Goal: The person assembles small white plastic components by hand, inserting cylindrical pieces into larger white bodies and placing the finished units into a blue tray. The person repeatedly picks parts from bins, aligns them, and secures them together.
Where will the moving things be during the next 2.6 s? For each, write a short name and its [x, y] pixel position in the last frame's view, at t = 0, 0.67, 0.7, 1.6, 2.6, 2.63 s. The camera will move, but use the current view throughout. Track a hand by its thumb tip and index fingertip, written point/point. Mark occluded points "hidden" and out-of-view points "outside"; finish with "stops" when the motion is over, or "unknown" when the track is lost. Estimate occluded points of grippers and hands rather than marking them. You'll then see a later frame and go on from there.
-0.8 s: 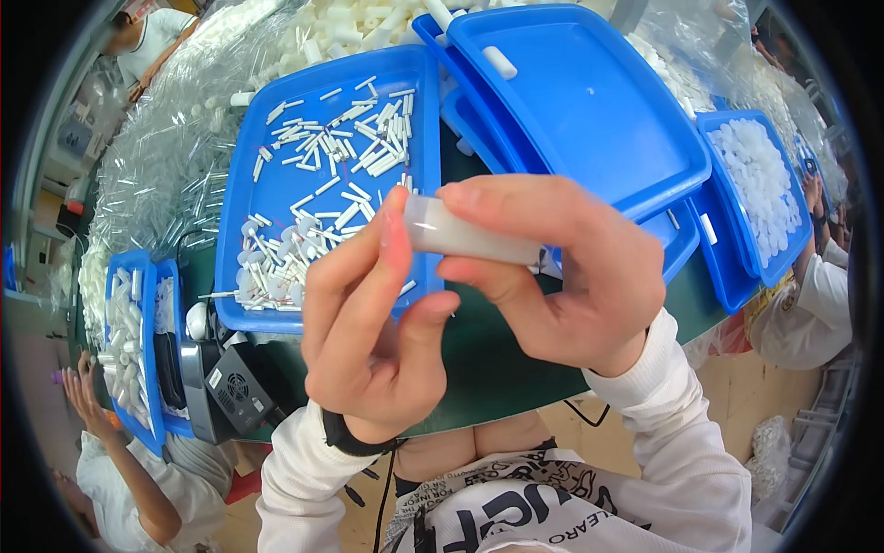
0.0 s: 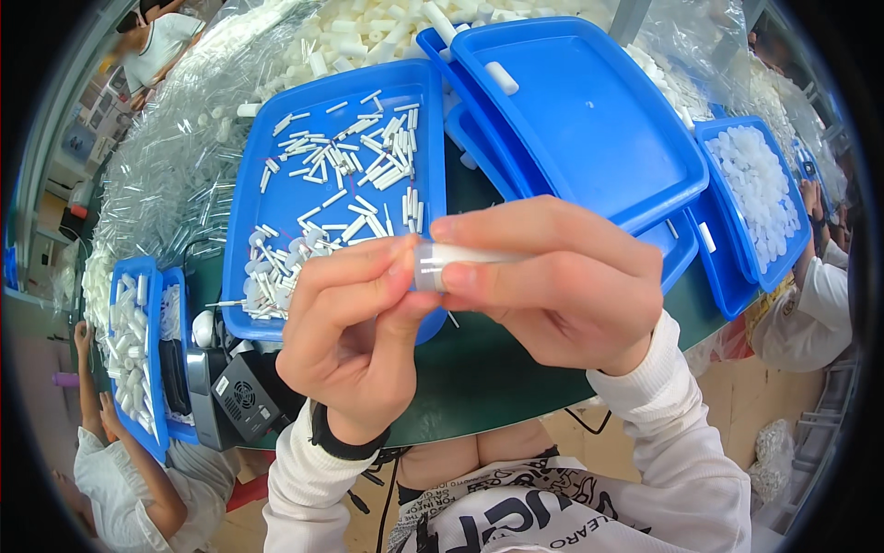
white cylinder in clear capped tube: [477, 265] [456, 229] [461, 228] [652, 335] hidden hidden
left hand: [438, 293]/[407, 269] [430, 278]/[366, 240] [432, 279]/[368, 242] [365, 274]/[349, 250] [327, 201]/[316, 162] [332, 205]/[322, 163]
right hand: [457, 288]/[464, 273] [531, 195]/[514, 180] [535, 192]/[515, 175] [693, 332]/[688, 325] [717, 367]/[714, 375] [710, 380]/[707, 383]

